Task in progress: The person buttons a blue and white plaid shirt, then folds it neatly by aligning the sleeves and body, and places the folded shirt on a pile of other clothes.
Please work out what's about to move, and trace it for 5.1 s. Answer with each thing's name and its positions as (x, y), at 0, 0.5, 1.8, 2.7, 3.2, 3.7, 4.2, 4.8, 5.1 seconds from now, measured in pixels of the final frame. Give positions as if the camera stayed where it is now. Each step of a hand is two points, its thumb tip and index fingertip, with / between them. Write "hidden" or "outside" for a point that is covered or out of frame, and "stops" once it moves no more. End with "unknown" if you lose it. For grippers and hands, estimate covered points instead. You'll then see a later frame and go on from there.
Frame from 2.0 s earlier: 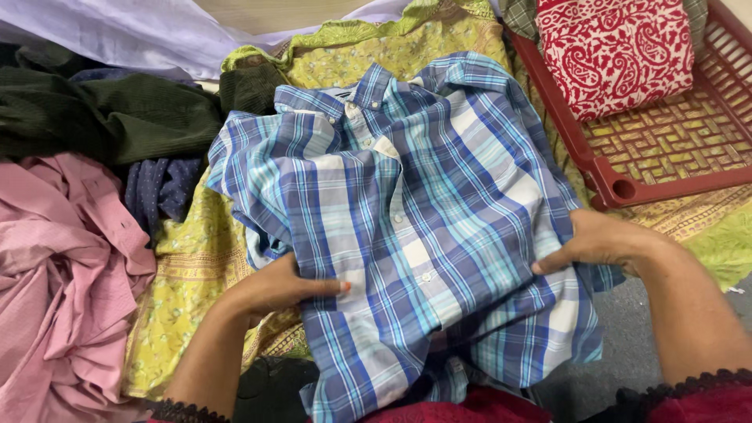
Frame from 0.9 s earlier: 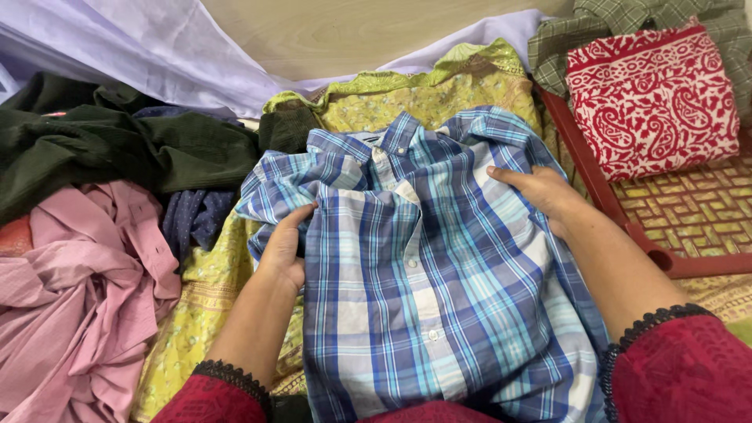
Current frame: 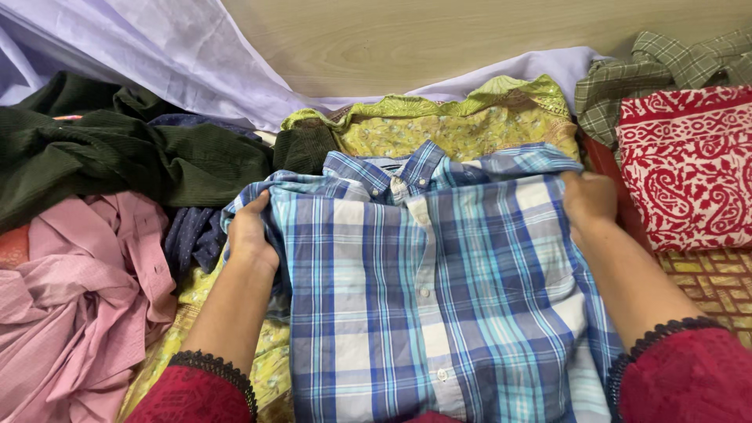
blue and white plaid shirt: (429, 288) (433, 273) (416, 289) (427, 279) (442, 272) (439, 292) (434, 285) (418, 287) (423, 289)
left hand: (265, 191)/(274, 193) (242, 178)/(236, 175) (274, 238)/(292, 240) (277, 256)/(289, 260) (256, 237)/(269, 240) (247, 266)/(257, 267) (251, 320)/(272, 326) (252, 386)/(273, 349) (233, 341)/(258, 324)
right hand: (563, 173)/(564, 190) (632, 170)/(622, 176) (484, 190)/(503, 161) (484, 166)/(496, 165) (611, 117)/(619, 114) (538, 202)/(579, 147) (448, 187)/(438, 156) (424, 198)/(415, 179) (423, 202)/(420, 189)

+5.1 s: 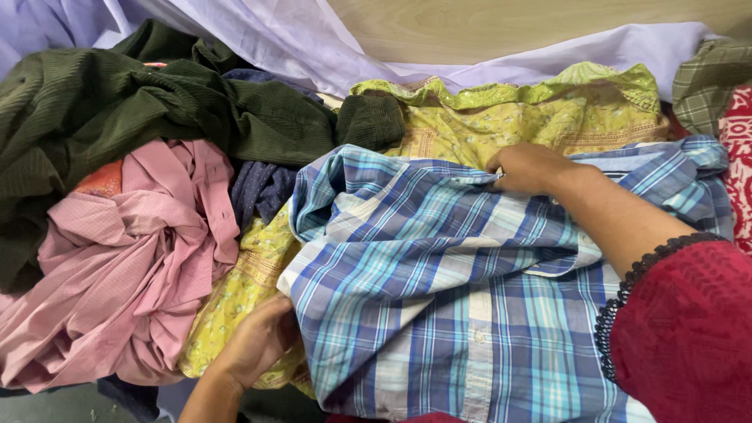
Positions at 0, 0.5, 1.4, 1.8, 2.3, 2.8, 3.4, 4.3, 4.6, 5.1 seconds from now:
blue and white plaid shirt: (482, 280) (492, 265) (501, 273) (487, 265) (471, 110) (499, 226) (492, 226) (620, 22) (508, 189) (504, 201)
left hand: (290, 301)/(314, 288) (252, 216)/(274, 209) (305, 270)/(298, 240) (260, 209)/(275, 205) outside (270, 254)/(274, 223) (297, 212)/(308, 182) outside (274, 161)/(281, 144) (338, 227)/(359, 184)
right hand: (491, 190)/(489, 175) (608, 67)/(597, 78) outside (715, 187)/(749, 207) outside (736, 259)/(742, 260) (669, 263)/(717, 216) unknown

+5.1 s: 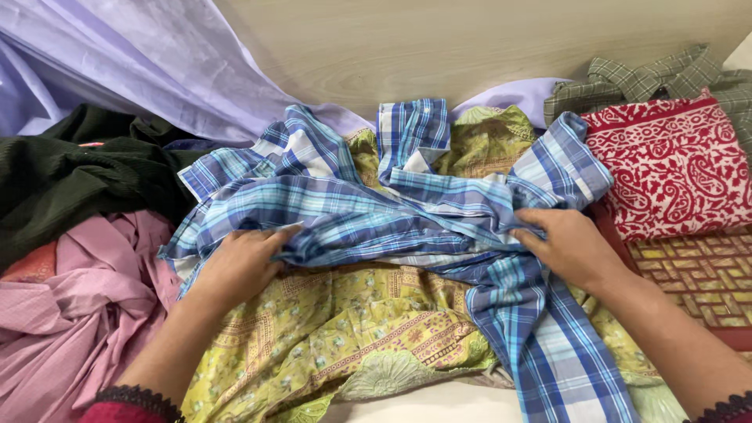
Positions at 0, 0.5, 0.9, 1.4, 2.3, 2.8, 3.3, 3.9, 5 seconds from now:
blue and white plaid shirt: (417, 223) (413, 249) (407, 250) (403, 246) (386, 252) (387, 246) (382, 244) (399, 260) (376, 219)
left hand: (280, 270)/(294, 229) (283, 280)/(290, 282) (414, 258)/(446, 219) (433, 290)/(439, 287) (446, 234)/(453, 212) (478, 211)/(485, 207) (507, 245)/(500, 217) (468, 175)/(485, 173) (457, 214)/(462, 198)
right hand: (517, 237)/(520, 218) (529, 323)/(514, 320) (514, 237)/(530, 223) (521, 228)/(510, 173) (541, 201)/(547, 202) (457, 305)/(466, 295) (449, 324)/(453, 322) (535, 276)/(545, 274) (463, 52)/(427, 35)

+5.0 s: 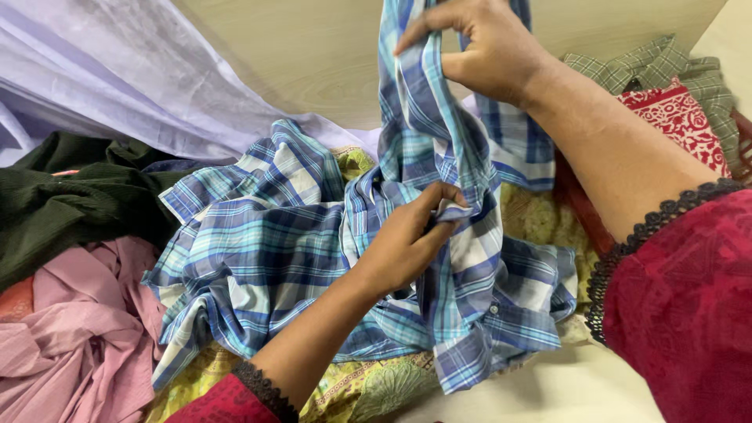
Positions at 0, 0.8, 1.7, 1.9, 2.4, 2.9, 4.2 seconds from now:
blue and white plaid shirt: (376, 235) (371, 263) (366, 260) (368, 264) (360, 264) (364, 265) (389, 240)
left hand: (456, 224)/(459, 207) (381, 227)/(364, 216) (358, 201)/(359, 189) (376, 231)/(363, 212) (328, 345)/(326, 309) (342, 384)/(342, 306) (335, 308)/(329, 272)
right hand: (448, 67)/(411, 53) (457, 197)/(493, 131) (430, 190)/(448, 145) (475, 247)/(513, 194) (484, 284)/(496, 274) (451, 336)/(474, 286) (525, 189)/(522, 191)

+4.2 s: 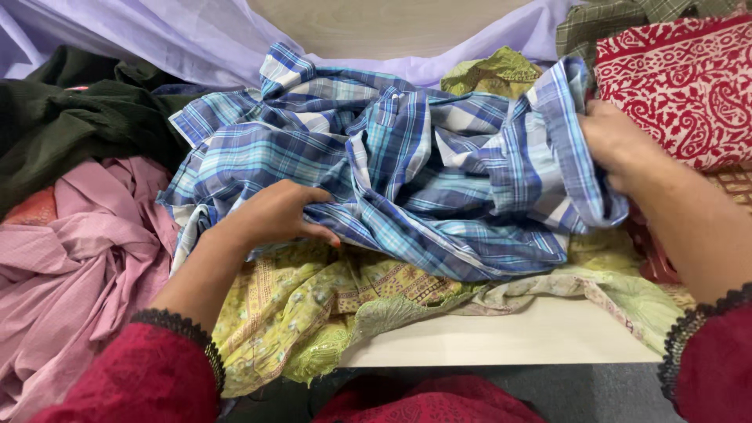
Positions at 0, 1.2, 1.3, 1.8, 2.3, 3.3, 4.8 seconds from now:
blue and white plaid shirt: (394, 170) (398, 148) (397, 151) (409, 153) (429, 192) (428, 210) (426, 167)
left hand: (333, 236)/(330, 200) (296, 208)/(275, 152) (275, 221)/(254, 160) (189, 218)/(202, 206) (228, 296)/(231, 254) (159, 284)/(157, 286) (212, 219)/(204, 210)
right hand: (547, 121)/(544, 125) (463, 258)/(474, 216) (465, 253)/(471, 224) (602, 160)/(583, 170) (611, 313)/(604, 236) (701, 252)/(670, 234) (668, 228)/(662, 228)

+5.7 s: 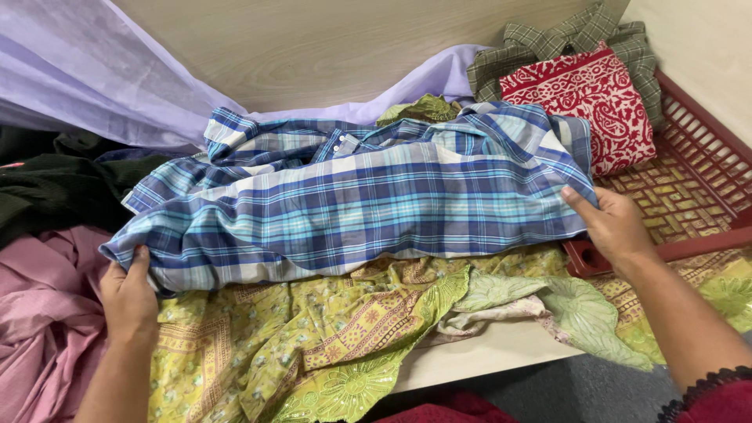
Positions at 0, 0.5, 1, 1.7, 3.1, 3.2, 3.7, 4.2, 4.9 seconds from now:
blue and white plaid shirt: (358, 197) (361, 199) (379, 225) (365, 238) (357, 239) (361, 243) (369, 245) (368, 235) (374, 244)
left hand: (140, 247)/(148, 238) (122, 239)/(124, 245) (161, 321)/(135, 339) (238, 251)/(211, 213) (293, 212)/(308, 205) (267, 196)/(309, 203) (324, 239)/(308, 215) (168, 223)/(174, 219) (318, 255)/(301, 227)
right hand: (566, 191)/(560, 207) (588, 166)/(591, 178) (601, 211)/(619, 205) (461, 171)/(467, 154) (345, 194)/(345, 182) (340, 247)/(338, 236) (468, 199)/(481, 152) (490, 209)/(501, 198) (500, 168)/(496, 181)

